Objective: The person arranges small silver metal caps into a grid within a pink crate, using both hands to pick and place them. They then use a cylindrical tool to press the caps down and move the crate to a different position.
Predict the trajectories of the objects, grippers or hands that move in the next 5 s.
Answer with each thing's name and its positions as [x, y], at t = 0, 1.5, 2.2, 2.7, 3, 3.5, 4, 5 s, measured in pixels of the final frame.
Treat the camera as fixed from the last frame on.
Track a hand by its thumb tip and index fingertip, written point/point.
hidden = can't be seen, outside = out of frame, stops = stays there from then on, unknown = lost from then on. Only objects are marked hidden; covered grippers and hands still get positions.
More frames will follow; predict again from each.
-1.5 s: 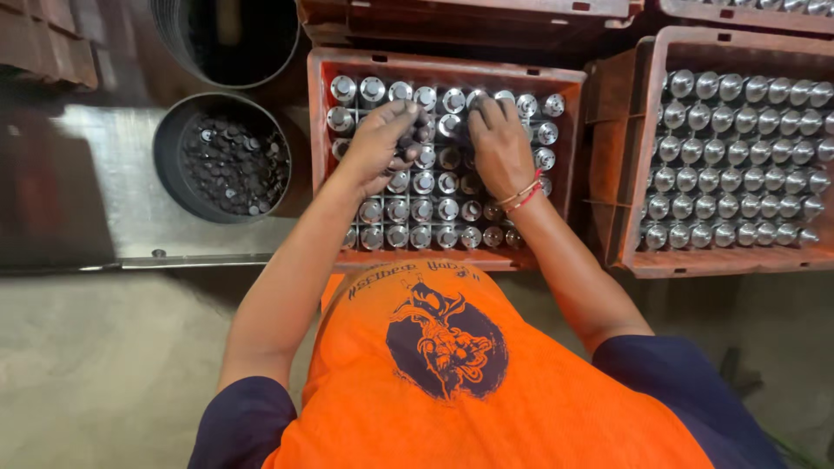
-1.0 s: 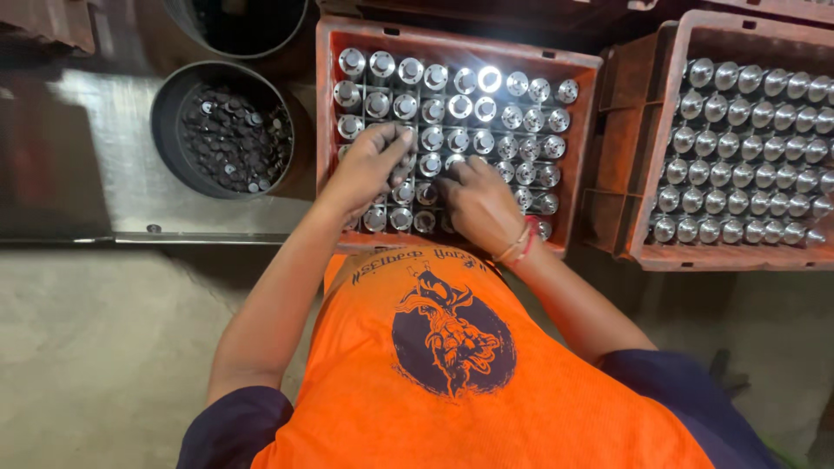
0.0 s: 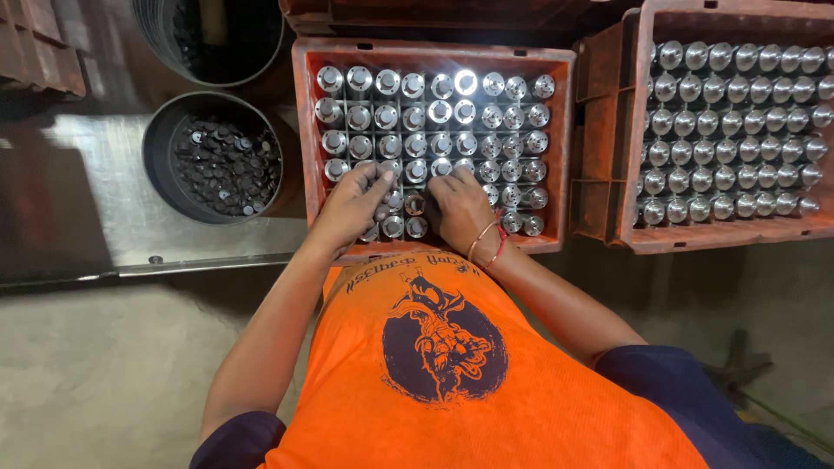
handful of small metal caps: [384, 193] [481, 151] [471, 140] [476, 154] [470, 147] [483, 166] [480, 168] [489, 175]
left hand: [391, 175]/[395, 186] [500, 131]/[488, 126] [485, 121]/[498, 120] [488, 138]/[488, 142] [476, 138]/[489, 131] [498, 144]/[501, 168] [491, 147]/[498, 164] [505, 159]/[502, 170]
right hand: [428, 201]/[432, 197] [497, 154]/[505, 132] [533, 161]/[521, 126] [522, 155]/[532, 140] [526, 159]/[519, 149] [515, 166]/[515, 151] [535, 171]/[542, 162] [510, 194]/[519, 181]

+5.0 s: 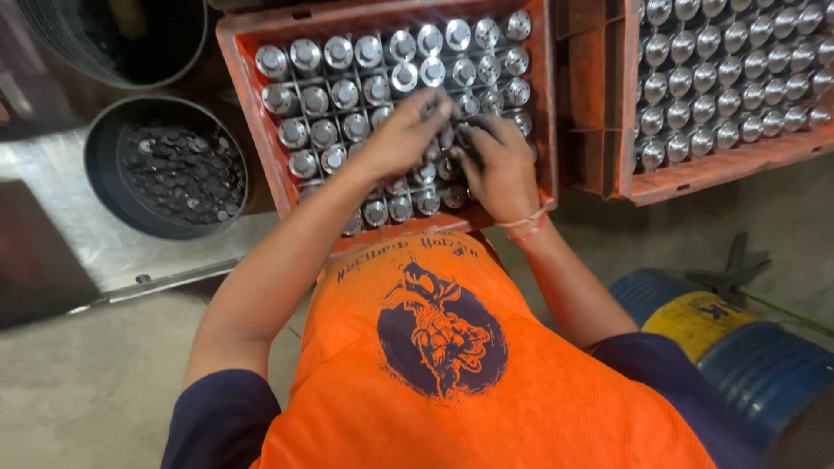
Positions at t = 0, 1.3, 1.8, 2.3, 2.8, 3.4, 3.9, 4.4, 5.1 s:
handful of small metal caps: [437, 130] [440, 134] [456, 146] [444, 145] [445, 157] [444, 171] [413, 137] [429, 157] [427, 140]
left hand: [452, 109]/[452, 122] [459, 122]/[459, 120] [477, 149]/[478, 142] [464, 147]/[463, 142] [468, 168]/[466, 154] [468, 194]/[453, 174] [412, 128]/[424, 116] [449, 148]/[461, 126] [436, 132]/[458, 119]
right hand: [463, 151]/[470, 134] [459, 171]/[472, 142] [491, 161]/[496, 147] [505, 193]/[504, 190] [489, 193]/[495, 191] [462, 205]/[463, 187] [445, 218]/[445, 211] [454, 167]/[457, 144] [466, 211]/[463, 201]

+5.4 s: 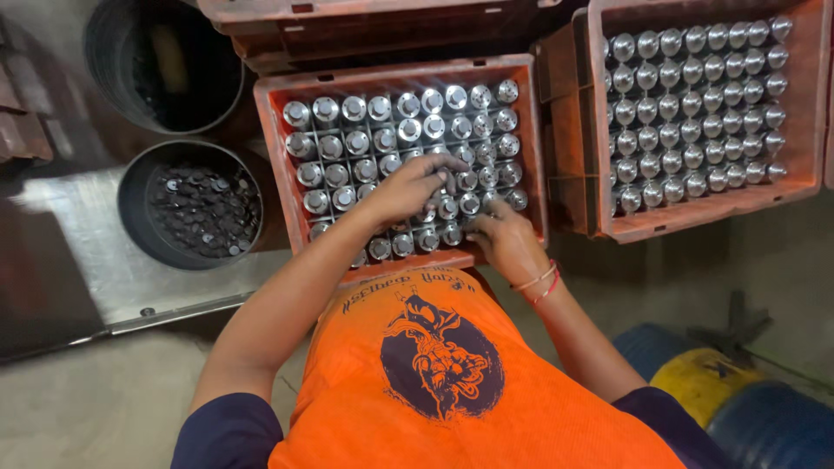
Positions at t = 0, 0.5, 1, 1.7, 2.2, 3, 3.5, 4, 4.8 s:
handful of small metal caps: [438, 182] [432, 189] [439, 186] [428, 177] [420, 164] [390, 141] [410, 154] [430, 170] [428, 169]
small round metal cap: hidden hidden hidden hidden hidden hidden [415, 161] [490, 122] [484, 125]
left hand: [445, 178]/[465, 170] [448, 196]/[448, 192] [452, 192]/[451, 184] [439, 176]/[437, 129] [430, 158]/[439, 142] [386, 118]/[392, 118] [411, 133]/[419, 136] [438, 154]/[447, 150] [440, 161]/[435, 142]
right hand: [472, 236]/[473, 229] [458, 233]/[466, 215] [483, 182]/[487, 176] [479, 191]/[481, 168] [476, 154]/[483, 149] [400, 186]/[398, 166] [430, 172]/[431, 163] [494, 127]/[492, 117] [496, 158]/[485, 121]

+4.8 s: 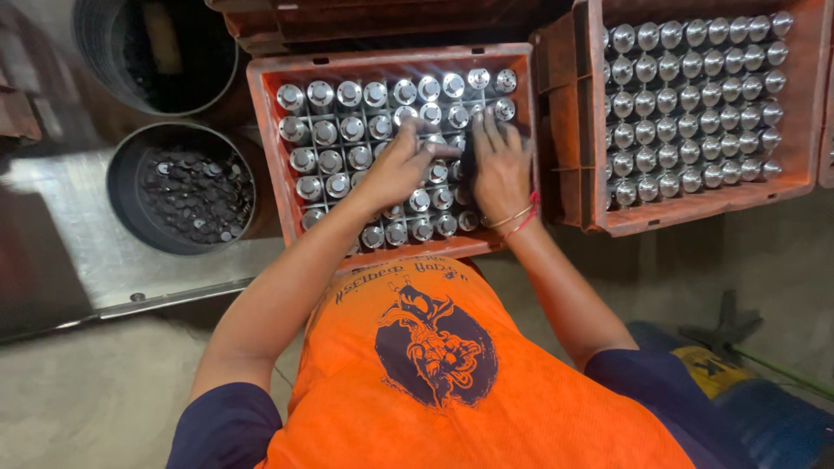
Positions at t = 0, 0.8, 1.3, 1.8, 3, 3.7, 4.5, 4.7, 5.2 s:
handful of small metal caps: [421, 156] [425, 143] [408, 126] [413, 135] [409, 136] [429, 146] [411, 138] [431, 152] [409, 138]
small round metal cap: hidden [460, 125] [479, 76] stops
small round metal cap: hidden hidden hidden [431, 131] [503, 81] stops
small round metal cap: hidden hidden hidden hidden hidden [454, 134] [500, 106] stops
small round metal cap: hidden hidden hidden hidden hidden hidden hidden [450, 157] [502, 131]
left hand: [434, 148]/[429, 128] [441, 146]/[437, 128] [419, 123]/[421, 120] [416, 133]/[419, 123] [426, 130]/[422, 125] [437, 144]/[443, 129] [419, 143]/[425, 100] [426, 169]/[452, 94] [424, 142]/[429, 104]
right hand: [492, 146]/[482, 107] [461, 129]/[468, 112] [480, 84]/[481, 77] [432, 137]/[440, 121] [507, 104]/[507, 76] [464, 130]/[468, 127] [486, 129]/[488, 112] [442, 165]/[447, 151] [509, 136]/[509, 136]

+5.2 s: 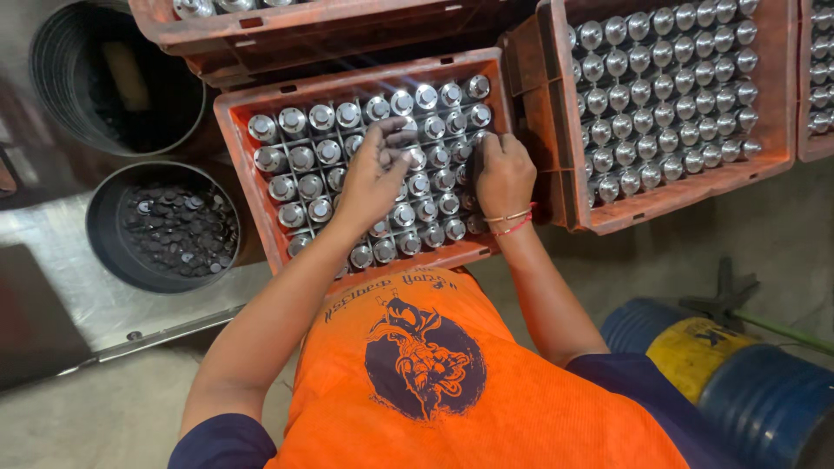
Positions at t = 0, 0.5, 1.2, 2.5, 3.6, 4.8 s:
handful of small metal caps: [391, 156] [401, 154] [422, 175] hidden hidden hidden
left hand: [407, 159]/[407, 122] [411, 172]/[424, 131] [429, 188]/[451, 132] [184, 207]/[151, 199] [150, 63]/[141, 55] [426, 222]/[427, 192]
right hand: [489, 143]/[489, 143] [476, 170]/[475, 150] [483, 177]/[488, 172] [488, 189]/[492, 174] [512, 199]/[517, 184] [430, 236]/[431, 220]

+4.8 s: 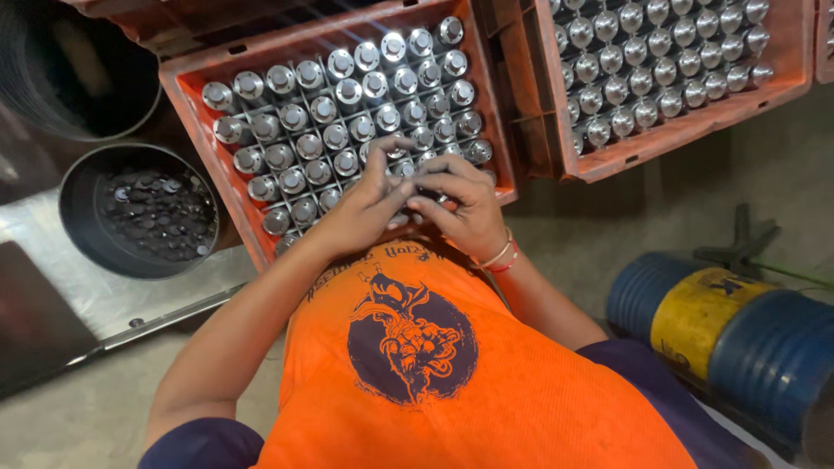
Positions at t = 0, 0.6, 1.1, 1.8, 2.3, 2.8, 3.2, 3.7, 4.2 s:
left hand: [410, 183]/[409, 151] [406, 152]/[411, 155] [380, 133]/[396, 132] [175, 191]/[143, 176] [140, 205]/[140, 199] [325, 188]/[318, 165] [420, 164]/[422, 168] [414, 174]/[422, 169] [431, 157]/[434, 142]
right hand: [414, 198]/[413, 181] [488, 157]/[491, 150] [397, 176]/[407, 140] [470, 130]/[478, 112] [467, 129]/[476, 112] [400, 199]/[397, 174] [466, 168]/[470, 161] [491, 157]/[489, 146] [479, 167]/[478, 160]

